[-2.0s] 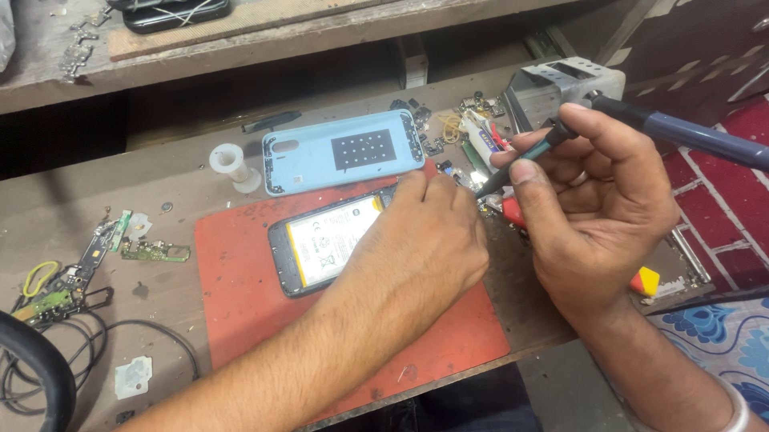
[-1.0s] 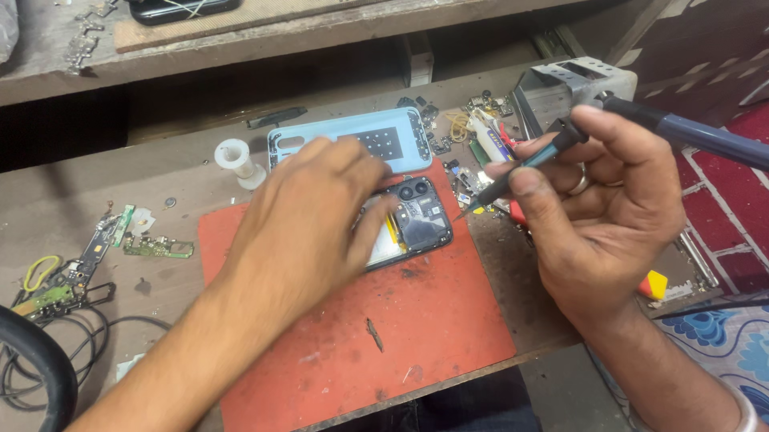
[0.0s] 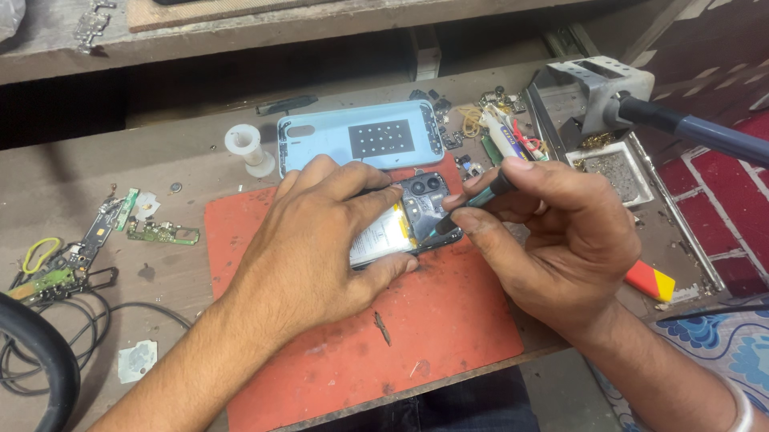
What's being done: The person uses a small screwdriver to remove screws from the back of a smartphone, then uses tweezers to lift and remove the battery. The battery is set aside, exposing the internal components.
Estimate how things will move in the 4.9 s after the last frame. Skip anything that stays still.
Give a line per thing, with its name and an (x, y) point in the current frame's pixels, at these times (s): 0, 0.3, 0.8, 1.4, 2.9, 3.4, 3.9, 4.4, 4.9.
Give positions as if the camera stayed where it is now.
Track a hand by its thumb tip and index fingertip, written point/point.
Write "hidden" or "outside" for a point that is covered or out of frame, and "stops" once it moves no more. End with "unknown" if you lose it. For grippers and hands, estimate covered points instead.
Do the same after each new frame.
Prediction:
small black and teal screwdriver: (473, 202) (474, 203) (474, 204) (463, 214) (465, 214) (444, 208) (448, 206) (445, 209) (447, 219)
right hand: (476, 215)/(513, 168) (474, 217)/(511, 171) (474, 220)/(515, 172) (443, 246)/(489, 190) (463, 214)/(480, 186) (435, 222)/(459, 178) (450, 220)/(466, 166) (452, 224)/(464, 176) (459, 229)/(467, 193)

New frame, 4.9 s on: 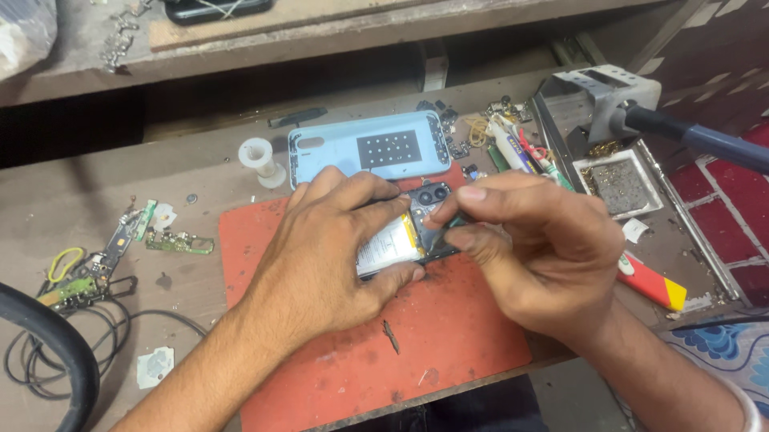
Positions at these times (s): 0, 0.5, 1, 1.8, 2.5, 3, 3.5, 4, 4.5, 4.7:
small black and teal screwdriver: (451, 226) (450, 213) (446, 221) (446, 225) (454, 210) (448, 212) (445, 209) (451, 215) stops
right hand: (462, 235)/(470, 201) (456, 228)/(465, 185) (453, 239)/(457, 202) (459, 234)/(456, 199) (458, 222)/(467, 181) (442, 222)/(453, 187) (450, 225)/(458, 188) (440, 243)/(466, 184) (447, 221)/(463, 172) (448, 237)/(473, 181)

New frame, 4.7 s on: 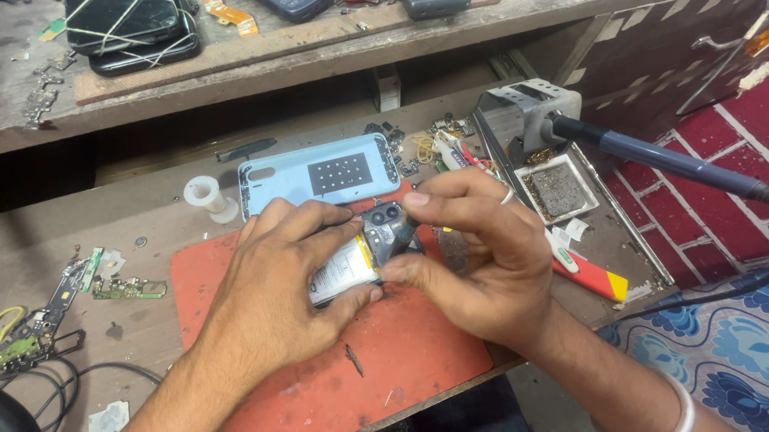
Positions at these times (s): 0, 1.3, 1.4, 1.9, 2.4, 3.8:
small black and teal screwdriver: (401, 236) (476, 186) (477, 181) (471, 176) (425, 154) (412, 160)
left hand: (372, 300)/(359, 224) (360, 203)/(344, 202) (349, 185)/(343, 181) (368, 262)/(363, 211) (378, 281)/(356, 214) (379, 286)/(355, 218)
right hand: (402, 259)/(415, 204) (477, 190)/(518, 148) (479, 187)/(522, 137) (473, 174)/(513, 132) (422, 145)/(447, 106) (408, 168)/(424, 127)

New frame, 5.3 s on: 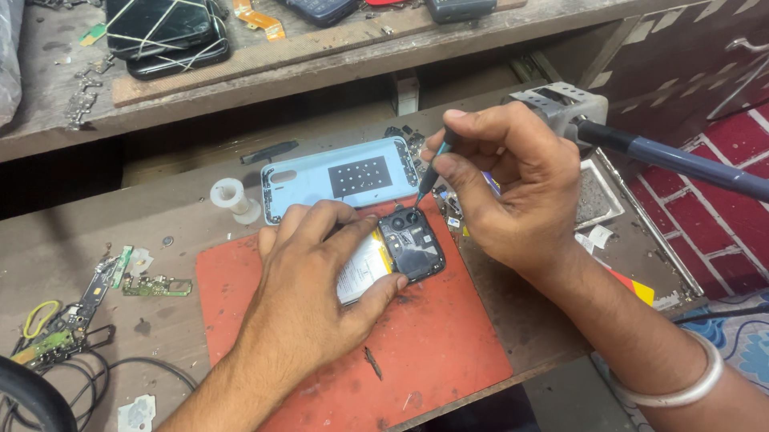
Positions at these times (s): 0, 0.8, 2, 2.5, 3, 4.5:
small black and teal screwdriver: (435, 162) (431, 169) (439, 167) (435, 163) (453, 160) (486, 140)
opened smartphone with exposed battery: (364, 262) (363, 260) (364, 260) (366, 259) (390, 270) (366, 265)
left hand: (399, 287)/(373, 220) (395, 287)/(372, 219) (396, 284)/(373, 219) (402, 285)/(374, 222) (411, 204)/(409, 204) (371, 178)/(371, 175)
right hand: (438, 156)/(450, 124) (420, 164)/(439, 129) (441, 154)/(456, 124) (439, 177)/(453, 129) (463, 156)/(483, 117) (494, 140)/(536, 96)

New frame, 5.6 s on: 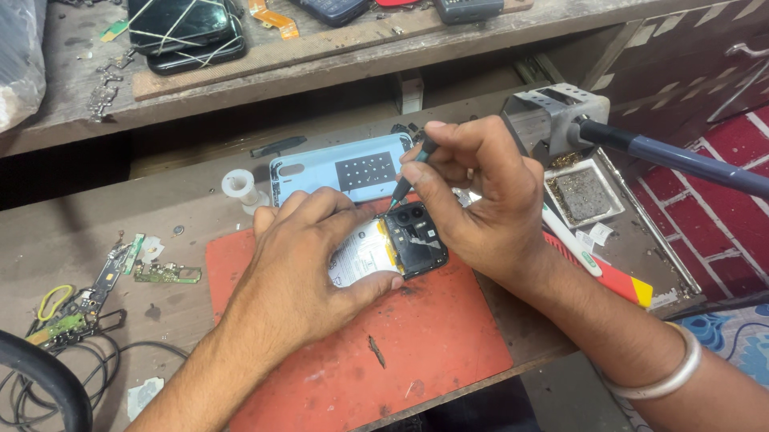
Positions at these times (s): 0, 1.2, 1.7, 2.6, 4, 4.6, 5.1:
small black and teal screwdriver: (412, 169) (390, 173) (388, 172) (393, 174) (400, 183) (399, 179) (399, 174)
right hand: (414, 167)/(435, 132) (382, 183)/(394, 151) (394, 174)/(386, 142) (393, 187)/(397, 147) (397, 173)/(406, 150) (406, 172)/(397, 134) (396, 188)/(394, 127)

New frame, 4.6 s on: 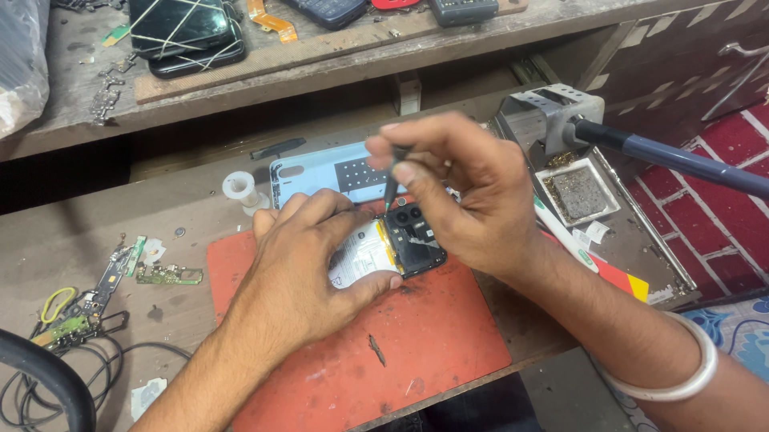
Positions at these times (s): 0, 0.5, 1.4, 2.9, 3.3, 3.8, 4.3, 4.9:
small black and teal screwdriver: (393, 178) (393, 173) (451, 131) (492, 131) (483, 126) (471, 156) (461, 183) (461, 183)
opened smartphone with exposed battery: (365, 252) (366, 251) (377, 257) (371, 258) (370, 252) (369, 248) (370, 241) (371, 233)
left hand: (394, 292)/(377, 212) (393, 290)/(378, 212) (381, 217)/(385, 208) (369, 202)/(359, 191) (390, 296)/(386, 207) (392, 293)/(387, 200) (397, 286)/(383, 199) (370, 224)/(371, 186)
right hand: (400, 171)/(390, 134) (392, 187)/(387, 127) (447, 150)/(484, 83) (476, 137)/(516, 74) (474, 127)/(512, 92) (467, 157)/(495, 168) (497, 149)/(496, 140) (563, 165)/(547, 160)

